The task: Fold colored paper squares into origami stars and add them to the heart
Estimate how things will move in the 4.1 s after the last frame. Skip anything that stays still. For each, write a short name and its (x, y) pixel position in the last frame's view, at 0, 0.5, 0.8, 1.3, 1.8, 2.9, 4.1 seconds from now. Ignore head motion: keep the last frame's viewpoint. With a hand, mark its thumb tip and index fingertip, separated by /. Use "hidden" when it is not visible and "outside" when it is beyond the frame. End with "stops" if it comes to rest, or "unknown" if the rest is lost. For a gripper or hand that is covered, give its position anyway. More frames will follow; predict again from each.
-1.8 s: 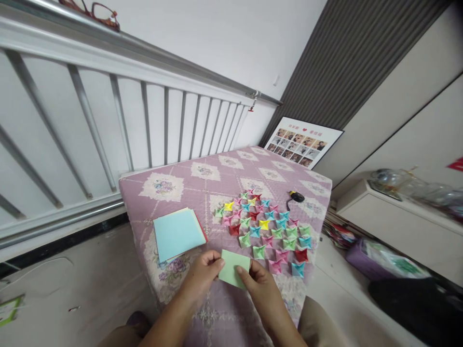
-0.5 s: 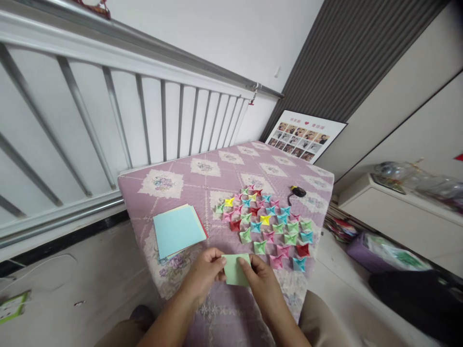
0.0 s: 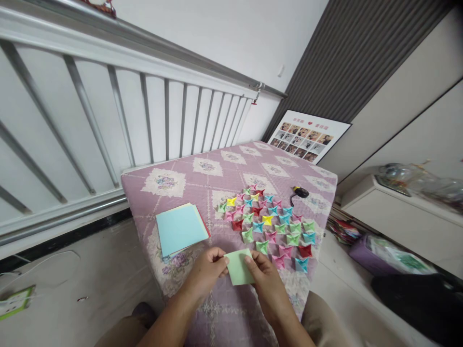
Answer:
light green folded paper: (239, 267) (238, 253) (239, 253) (239, 253) (235, 249) (232, 248) (246, 269)
left hand: (230, 257)/(227, 262) (227, 252)/(225, 257) (228, 254)/(225, 259) (228, 258)/(223, 263) (226, 252)/(222, 259) (232, 257)/(231, 259) (246, 288)/(244, 289)
right hand: (245, 255)/(241, 257) (227, 260)/(226, 256) (227, 259)/(227, 258) (227, 260)/(226, 264) (230, 262)/(232, 271) (236, 258)/(240, 271) (267, 272)/(266, 285)

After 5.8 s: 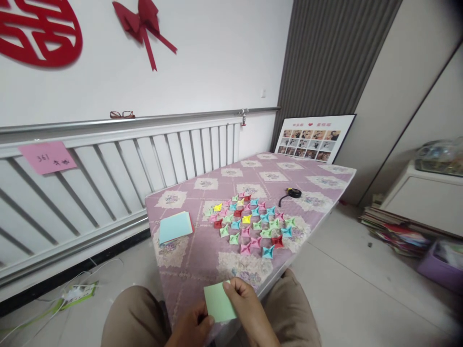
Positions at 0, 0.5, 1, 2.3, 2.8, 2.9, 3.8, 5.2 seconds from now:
light green folded paper: (220, 302) (218, 303) (204, 284) (209, 284) stops
right hand: (223, 281)/(230, 296) (224, 280)/(228, 294) (215, 280)/(218, 288) (220, 274)/(220, 279) (218, 310)/(209, 297) (220, 309)/(211, 296) (208, 309)/(200, 280) (215, 316)/(204, 296)

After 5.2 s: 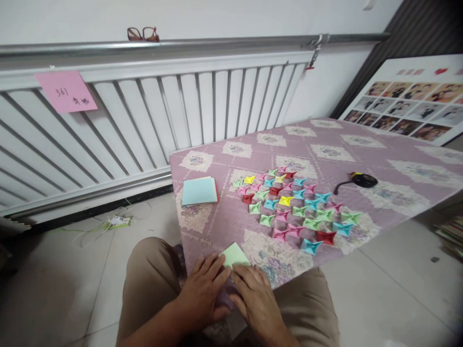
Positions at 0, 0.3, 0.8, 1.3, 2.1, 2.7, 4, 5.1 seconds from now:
left hand: (225, 311)/(230, 269) (226, 313)/(230, 271) (225, 307)/(222, 260) (235, 315)/(236, 273) (234, 312)/(237, 274) (235, 313)/(237, 274) (223, 257)/(224, 259) (222, 262)/(221, 263)
right hand: (236, 294)/(227, 273) (236, 299)/(227, 278) (239, 302)/(228, 280) (242, 291)/(235, 273) (236, 251)/(233, 245) (238, 257)/(236, 253) (245, 262)/(245, 268) (244, 266)/(244, 271)

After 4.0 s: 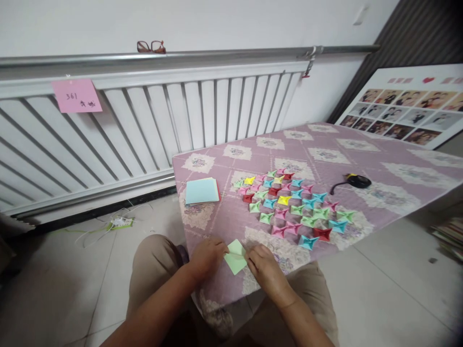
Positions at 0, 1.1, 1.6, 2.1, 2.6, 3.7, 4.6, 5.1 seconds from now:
left hand: (225, 251)/(226, 254) (224, 257)/(223, 258) (223, 257)/(223, 258) (226, 259)/(231, 255) (227, 262)/(232, 257) (226, 264)/(232, 259) (229, 273)/(238, 262) (229, 272)/(238, 262)
right hand: (246, 256)/(246, 262) (245, 259)/(245, 265) (247, 263)/(245, 265) (247, 263)/(244, 264) (244, 264)/(238, 259) (239, 269)/(229, 258) (253, 264)/(248, 261) (242, 245)/(243, 246)

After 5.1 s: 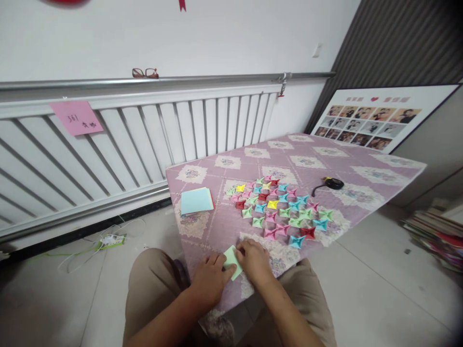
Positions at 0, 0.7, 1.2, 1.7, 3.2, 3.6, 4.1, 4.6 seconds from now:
left hand: (226, 277)/(235, 267) (227, 277)/(234, 267) (226, 278)/(234, 267) (226, 278)/(234, 267) (226, 277)/(234, 266) (225, 278)/(235, 267) (225, 278)/(234, 269) (224, 285)/(232, 276)
right hand: (238, 250)/(238, 251) (240, 250)/(239, 254) (239, 255)/(236, 252) (240, 259)/(241, 265) (240, 268)/(240, 269) (251, 271)/(243, 268) (240, 275)/(230, 266) (238, 278)/(229, 267)

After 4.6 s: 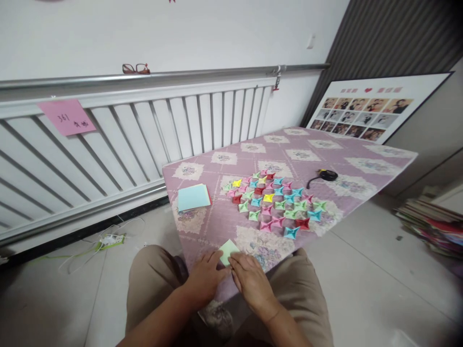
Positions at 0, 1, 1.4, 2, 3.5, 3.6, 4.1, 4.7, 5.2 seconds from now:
left hand: (222, 277)/(230, 268) (222, 278)/(231, 268) (220, 279)/(232, 271) (222, 254)/(222, 246) (222, 252)/(223, 249) (223, 251)/(223, 248) (223, 247)/(224, 250) (223, 265)/(221, 268) (220, 265)/(218, 267)
right hand: (235, 269)/(227, 259) (232, 276)/(228, 263) (237, 254)/(239, 256) (237, 255)/(240, 249) (237, 253)/(239, 252) (237, 253)/(237, 252) (236, 248)/(233, 250) (236, 265)/(235, 266) (237, 265)/(240, 268)

